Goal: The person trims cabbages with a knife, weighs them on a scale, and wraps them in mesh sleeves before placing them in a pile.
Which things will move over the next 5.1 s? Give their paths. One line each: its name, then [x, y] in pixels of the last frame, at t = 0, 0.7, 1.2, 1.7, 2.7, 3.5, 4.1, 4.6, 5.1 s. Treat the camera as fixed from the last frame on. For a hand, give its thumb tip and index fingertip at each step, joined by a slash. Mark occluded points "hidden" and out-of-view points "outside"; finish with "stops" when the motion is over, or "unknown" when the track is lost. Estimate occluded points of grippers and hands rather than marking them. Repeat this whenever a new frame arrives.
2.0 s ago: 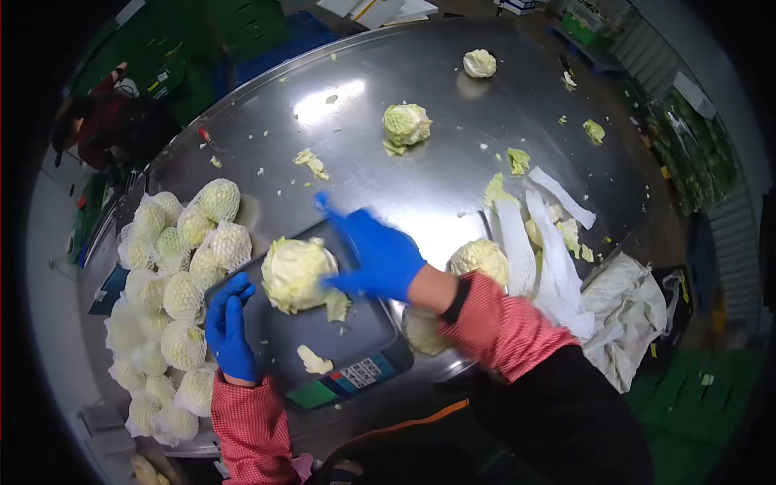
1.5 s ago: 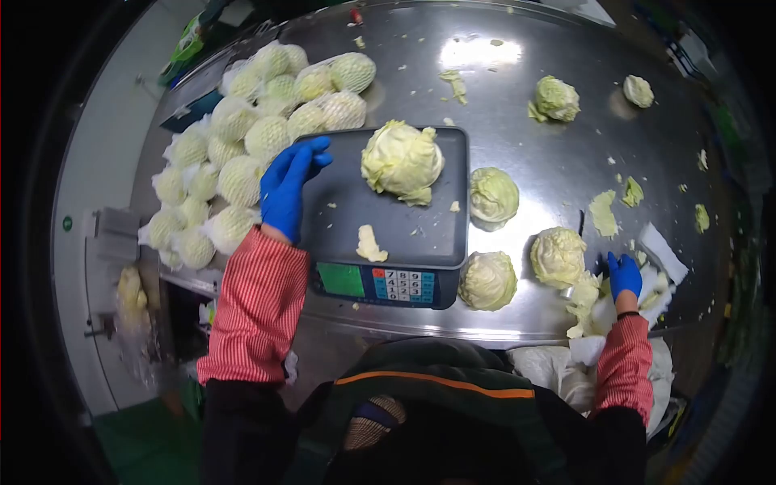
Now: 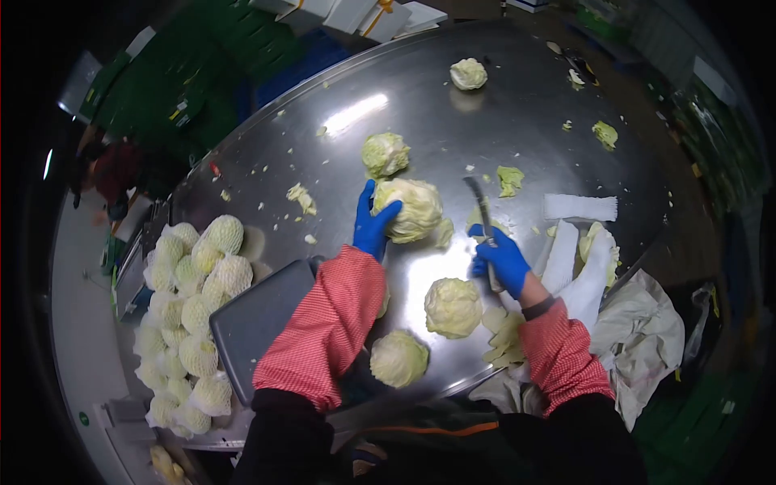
large pale cabbage: [409, 210] [429, 231] [430, 230] [430, 239] [433, 229] [454, 225] [448, 235] [445, 239] [453, 240]
curved knife: [484, 224] [459, 236] [460, 204] [449, 215] [463, 207] [477, 236] [479, 193] [483, 214] [482, 237]
left hand: [396, 206]/[379, 183] [441, 238]/[408, 213] [442, 240]/[405, 214] [434, 257]/[411, 217] [431, 227]/[411, 210] [477, 245]/[434, 202] [462, 260]/[426, 209] [453, 243]/[423, 213] [460, 254]/[442, 207]
right hand: [478, 248]/[474, 232] [471, 252]/[472, 252] [462, 219]/[470, 214] [448, 216]/[452, 212] [458, 211]/[459, 217] [487, 250]/[487, 240] [468, 213]/[483, 208] [485, 227]/[491, 228] [500, 247]/[502, 246]

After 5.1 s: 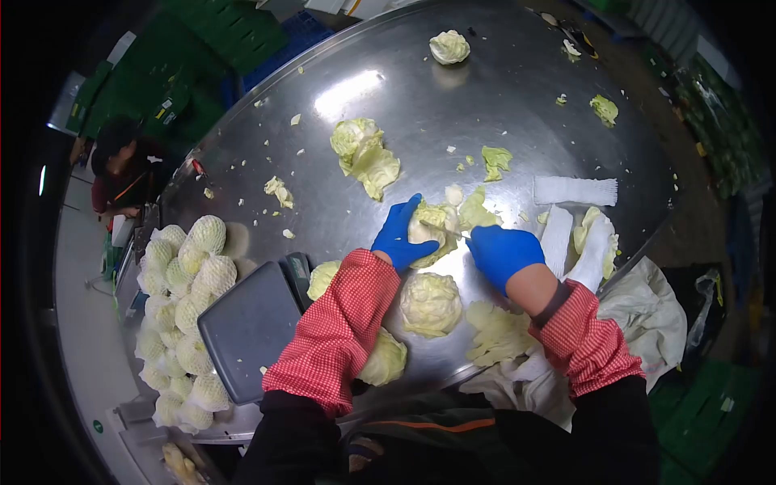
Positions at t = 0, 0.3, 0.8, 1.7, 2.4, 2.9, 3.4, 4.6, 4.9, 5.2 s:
large pale cabbage: [429, 232] [430, 230] [429, 235] [403, 254] [380, 246] [406, 258] [394, 253] [239, 318] [281, 342] [281, 342]
curved knife: [455, 233] [434, 196] [457, 199] [441, 210] [449, 271] [502, 223] [554, 171] [428, 221] [407, 214] [413, 200]
left hand: [436, 248]/[416, 196] [438, 257]/[418, 196] [430, 252]/[416, 209] [371, 229]/[381, 206] [354, 223]/[355, 216] [386, 234]/[373, 216] [362, 234]/[392, 220] [244, 312]/[224, 289] [261, 290]/[222, 251] [351, 144]/[320, 117]
right hand: [478, 242]/[481, 240] [442, 214]/[451, 196] [451, 220]/[462, 214] [447, 239]/[445, 226] [457, 273]/[466, 270] [436, 254]/[452, 215] [506, 211]/[507, 197] [426, 241]/[422, 247] [408, 229]/[411, 233] [413, 215]/[417, 219]

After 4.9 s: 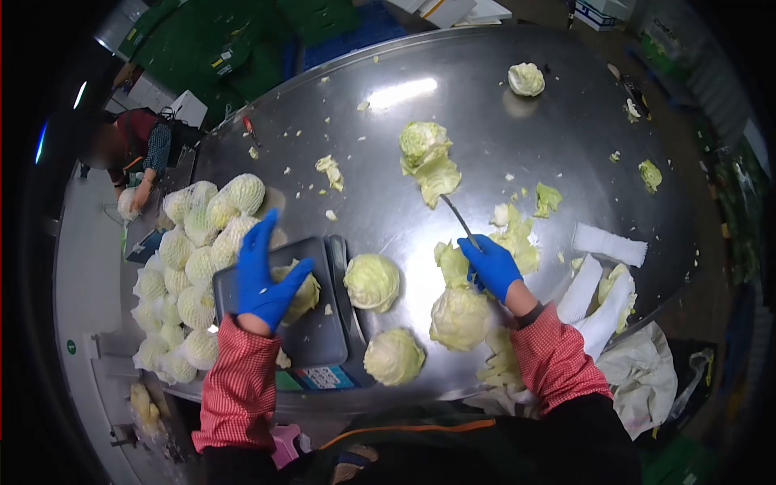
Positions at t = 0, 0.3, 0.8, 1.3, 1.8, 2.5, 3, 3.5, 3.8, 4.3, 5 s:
leafy green cabbage: [424, 144] [424, 144] [442, 143] [498, 217] [492, 237] [489, 241] [469, 230] [503, 233] [490, 242] [482, 249] [507, 252]
curved knife: [466, 229] [473, 217] [506, 201] [521, 275] [511, 249] [514, 221] [541, 217] [547, 219] [518, 223] [534, 239] [540, 229]
left hand: [309, 265]/[277, 215] [423, 147]/[398, 111] [435, 130]/[441, 137] [504, 242]/[478, 190] [500, 251]/[482, 210] [497, 259]/[481, 213] [469, 228]/[458, 207] [475, 246]/[477, 198] [496, 268]/[475, 210] [486, 268]/[475, 213] [497, 254]/[500, 221]
right hand: [464, 243]/[463, 247] [471, 232]/[471, 235] [494, 217]/[495, 208] [524, 238]/[508, 227] [525, 269]/[525, 263] [507, 229]/[516, 222] [525, 234]/[533, 226] [543, 235]/[517, 226] [524, 238]/[507, 244] [529, 257]/[536, 251] [528, 262]/[548, 222]

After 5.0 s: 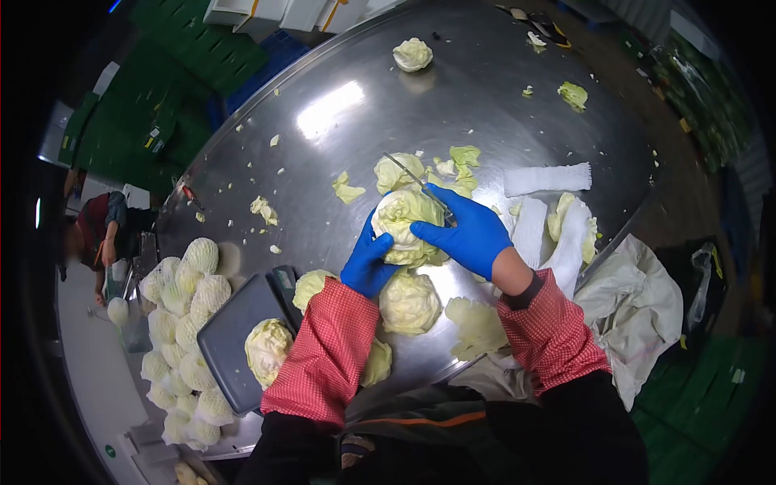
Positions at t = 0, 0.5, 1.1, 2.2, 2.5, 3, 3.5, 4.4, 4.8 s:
leafy green cabbage: [409, 227] [407, 236] [416, 231] [399, 232] [373, 215] [388, 212] [400, 202] [375, 241] [194, 331]
curved knife: [428, 193] [433, 230] [441, 234] [442, 211] [453, 175] [432, 227] [400, 206] [461, 199] [438, 258]
white foam mesh sleeve: [529, 230] [529, 230] [529, 230] [529, 230] [529, 230] [529, 230] [529, 230] [529, 230] [515, 277]
left hand: [388, 234]/[396, 200] [381, 238]/[403, 225] [424, 239]/[389, 205] [391, 232]/[375, 211] [340, 218]/[373, 203] [358, 208]/[386, 196] [382, 198]/[409, 190] [337, 241]/[364, 224] [198, 337]/[169, 321]
right hand: [421, 229]/[441, 182] [434, 246]/[443, 210] [450, 246]/[454, 244] [438, 217]/[446, 208] [438, 208]/[459, 180] [407, 244]/[429, 205] [412, 242]/[429, 177] [443, 225]/[454, 213] [498, 224]/[525, 207]

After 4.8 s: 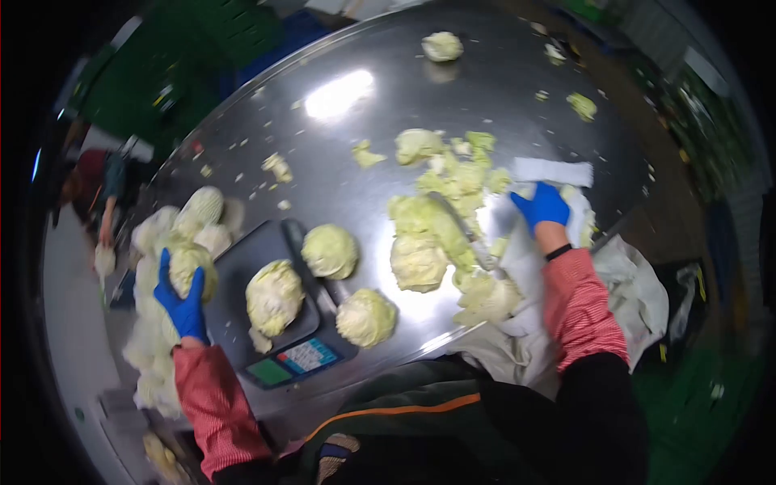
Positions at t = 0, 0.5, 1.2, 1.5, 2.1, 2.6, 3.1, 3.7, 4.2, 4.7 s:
large pale cabbage: [274, 297] [274, 297] [274, 297] [274, 297] [274, 297] [274, 297] [274, 297] [275, 297] [249, 316] [278, 286]
leafy green cabbage: [192, 272] [221, 303] [223, 314] [223, 314] [223, 314] [223, 314] [223, 314] [227, 334] [204, 362] [229, 314]
white foam mesh sleeve: [521, 249] [433, 218] [295, 361] [298, 391] [276, 412] [334, 387] [282, 334] [230, 321] [199, 347] [230, 307]
left hand: [200, 271]/[170, 251] [225, 305]/[187, 279] [285, 292]/[302, 276] [287, 315]/[309, 304] [279, 328]/[295, 319] [302, 372]/[328, 359] [253, 343]/[251, 330] [210, 321]/[228, 316] [194, 328]/[211, 320] [207, 307]/[213, 298]
right hand: [510, 198]/[534, 189] [428, 204]/[441, 191] [294, 303]/[301, 267] [299, 308]/[299, 293] [274, 343]/[273, 338] [340, 358]/[324, 330] [324, 287]/[319, 269] [248, 268]/[267, 269] [218, 282]/[213, 289] [259, 263]/[258, 254]

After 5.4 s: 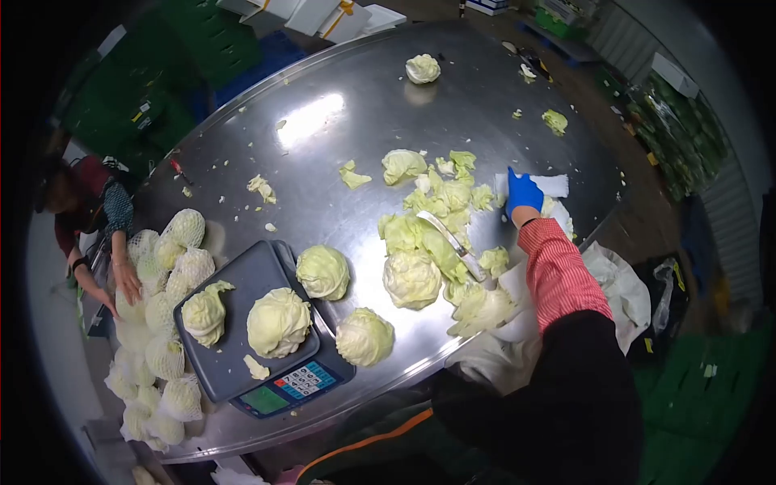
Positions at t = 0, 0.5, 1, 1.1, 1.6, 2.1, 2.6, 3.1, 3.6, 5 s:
large pale cabbage: [279, 323] [279, 323] [279, 323] [279, 323] [279, 323] [279, 323] [279, 323] [252, 318] [257, 342] [235, 297]
leafy green cabbage: [204, 315] [204, 315] [204, 315] [204, 315] [204, 315] [204, 315] [189, 308] [219, 331] [220, 354] [217, 322]
white foam mesh sleeve: [537, 186] [360, 320] [310, 401] [311, 406] [301, 427] [290, 419] [243, 330] [216, 332] [213, 360] [208, 321]
left hand: [240, 457]/[244, 462] [319, 331]/[309, 290] [318, 332]/[334, 316] [310, 339]/[324, 325] [284, 360]/[294, 346] [254, 372]/[297, 359] [208, 315]/[176, 292] [184, 323]/[193, 320] [190, 350]/[200, 335] [182, 327]/[180, 322]
right hand: [513, 196]/[512, 178] [376, 270]/[375, 264] [326, 328]/[326, 315] [321, 333]/[319, 321] [290, 354]/[282, 346] [318, 409]/[304, 393] [296, 307]/[296, 290] [232, 291]/[246, 283] [221, 313]/[220, 320] [222, 291]/[239, 270]

